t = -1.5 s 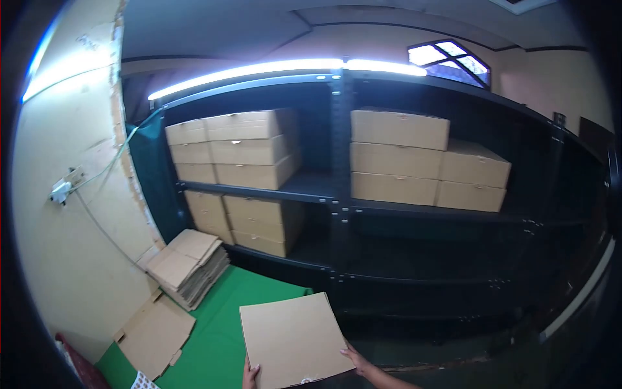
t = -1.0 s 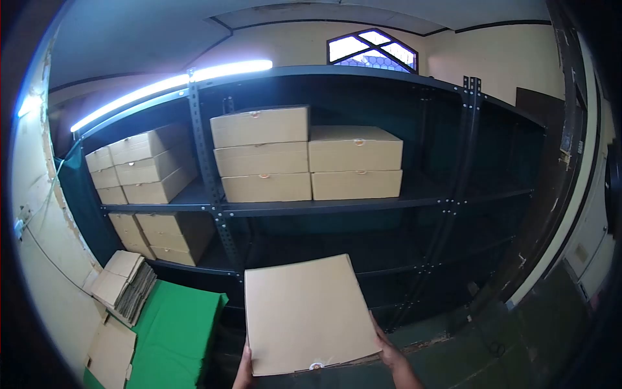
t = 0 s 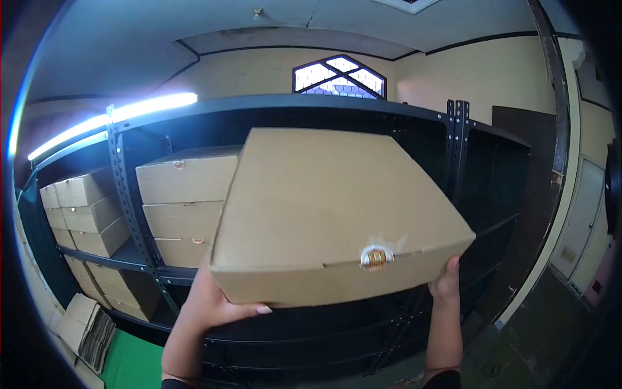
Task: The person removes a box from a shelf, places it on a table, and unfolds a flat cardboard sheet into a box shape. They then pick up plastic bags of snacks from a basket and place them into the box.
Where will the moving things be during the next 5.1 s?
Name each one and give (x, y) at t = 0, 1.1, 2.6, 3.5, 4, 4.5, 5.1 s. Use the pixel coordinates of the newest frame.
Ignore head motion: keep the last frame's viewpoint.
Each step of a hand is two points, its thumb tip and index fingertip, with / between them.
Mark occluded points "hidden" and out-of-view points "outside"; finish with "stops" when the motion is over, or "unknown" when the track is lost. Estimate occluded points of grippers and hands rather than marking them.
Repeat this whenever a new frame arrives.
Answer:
closed cardboard box with sticker: (335, 216) (332, 171) (312, 170) hidden hidden hidden hidden
left hand: (267, 313)/(241, 250) (280, 195)/(277, 171) (295, 258)/(283, 232) unknown
right hand: (455, 262)/(437, 234) (378, 178)/(379, 160) (362, 241)/(366, 222) (188, 371)/(181, 357) outside/(106, 378) unknown

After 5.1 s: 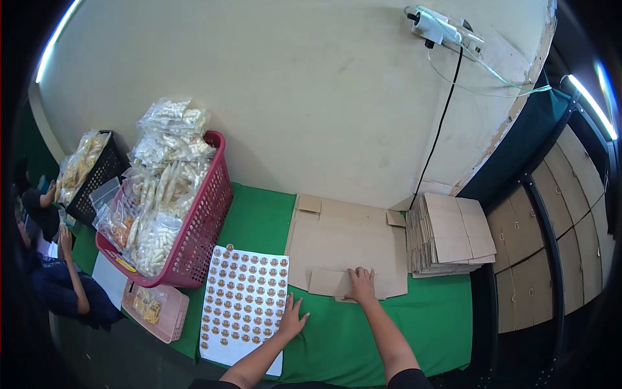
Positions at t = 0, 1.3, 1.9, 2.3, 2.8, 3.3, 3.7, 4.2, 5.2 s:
foldable cardboard box blank: (348, 248) (357, 301) (357, 305) (355, 304) (359, 308) (358, 307) (348, 292) (349, 291) (352, 295)
left hand: (307, 314)/(300, 299) (323, 368)/(314, 356) (340, 378)/(325, 362) (346, 385)/(335, 371) (345, 386)/(326, 373) (342, 386)/(330, 370) (341, 385)/(329, 369) (339, 385)/(329, 369) (297, 355)/(286, 344)
right hand: (345, 295)/(351, 272) (386, 361)/(394, 349) (409, 354)/(412, 347) (411, 350)/(410, 347) (426, 346)/(424, 343) (468, 267)/(456, 269) (438, 222)/(422, 228) (406, 316)/(407, 312) (411, 345)/(414, 336)

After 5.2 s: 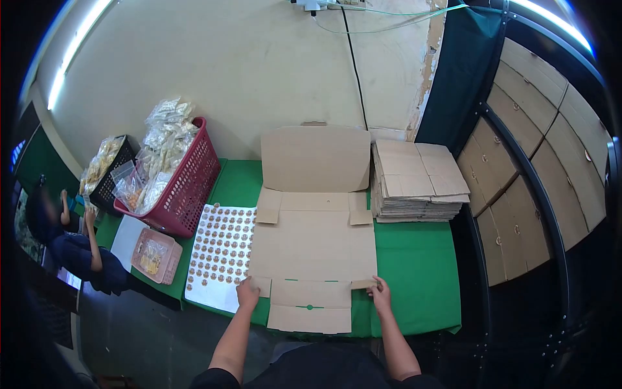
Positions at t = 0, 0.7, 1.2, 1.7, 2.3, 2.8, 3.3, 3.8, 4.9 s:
left hand: (259, 290)/(250, 278) (261, 294)/(249, 282) (271, 298)/(260, 283) (267, 284)/(261, 278) (286, 283)/(278, 278) (288, 283)/(280, 281) (287, 285)/(281, 284) (287, 285)/(287, 283) (288, 282)/(288, 279)
right hand: (371, 286)/(374, 278) (334, 284)/(336, 282) (344, 280)/(346, 280) (343, 282)/(344, 281) (342, 285)/(343, 282) (342, 286)/(343, 283) (345, 286)/(345, 282) (338, 302)/(342, 284) (348, 312)/(351, 309)

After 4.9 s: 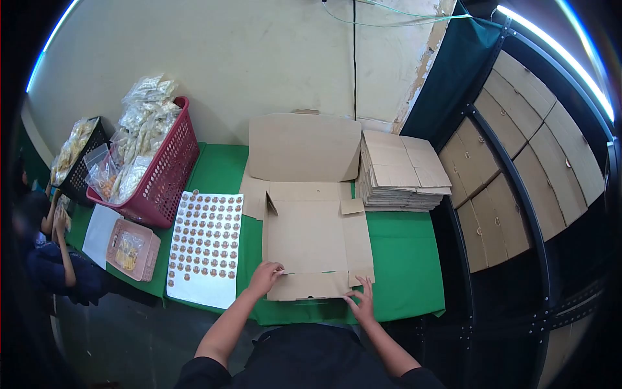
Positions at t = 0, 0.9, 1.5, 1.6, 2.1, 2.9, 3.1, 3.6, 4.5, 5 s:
foldable cardboard box blank: (308, 222) (310, 217) (306, 214) (307, 214) (305, 212) (305, 207) (305, 206) (306, 204) (302, 218) (302, 229)
left hand: (282, 273)/(281, 270) (285, 291)/(283, 285) (286, 286)/(283, 282) (286, 284)/(283, 281) (286, 269)/(282, 268) (285, 263)/(274, 244) (282, 269)/(271, 249) (280, 274)/(275, 269) (276, 295)/(266, 279) (274, 304)/(254, 281)
right hand: (345, 300)/(348, 297) (372, 272)/(371, 267) (345, 269)/(346, 266) (344, 270)/(345, 267) (341, 284)/(346, 258) (343, 283)/(343, 260) (343, 280)/(345, 257) (343, 268)/(348, 265) (337, 294)/(341, 285) (338, 303)/(344, 287)

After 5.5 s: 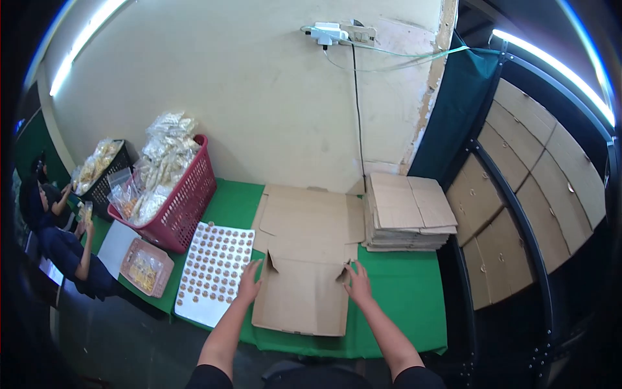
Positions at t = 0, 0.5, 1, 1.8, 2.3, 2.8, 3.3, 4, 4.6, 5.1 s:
clear bag of white snacks: hidden hidden hidden hidden hidden hidden (136, 180) (133, 174) (174, 201) (277, 305)
left hand: (261, 281)/(258, 263) (281, 256)/(280, 251) (283, 254)/(282, 251) (277, 266)/(276, 247) (253, 264)/(253, 250) (181, 202)/(184, 195) (137, 169)/(138, 167) (137, 165)/(139, 162) (173, 208)/(180, 203) (272, 309)/(278, 313)
right hand: (345, 285)/(347, 267) (337, 262)/(339, 260) (336, 259)/(340, 258) (292, 272)/(300, 260) (270, 266)/(276, 262) (199, 204)/(203, 200) (140, 174)/(143, 171) (136, 166)/(140, 160) (168, 218)/(185, 208) (270, 315)/(279, 310)

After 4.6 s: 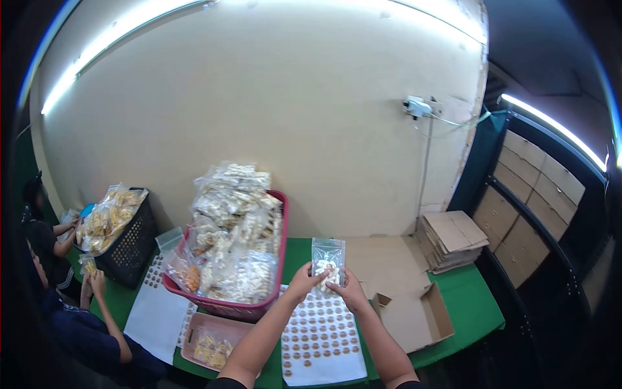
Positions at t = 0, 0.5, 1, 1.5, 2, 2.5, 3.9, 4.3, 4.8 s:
clear bag of white snacks: (328, 265) (415, 328) (416, 328) (427, 319) (430, 321) (429, 311) (434, 314) (434, 308) (433, 317)
left hand: (328, 273)/(325, 266) (412, 333)/(412, 336) (415, 331)/(414, 334) (425, 307)/(422, 306) (422, 309)/(419, 310) (422, 306)/(420, 303) (428, 302)/(427, 300) (431, 302)/(427, 299) (430, 317)/(425, 318)
right hand: (327, 285)/(335, 270) (419, 335)/(418, 331) (424, 330)/(423, 331) (428, 306)/(426, 306) (429, 305)/(427, 309) (435, 305)/(435, 297) (436, 301)/(434, 304) (434, 314)/(436, 303) (434, 315)/(431, 310)

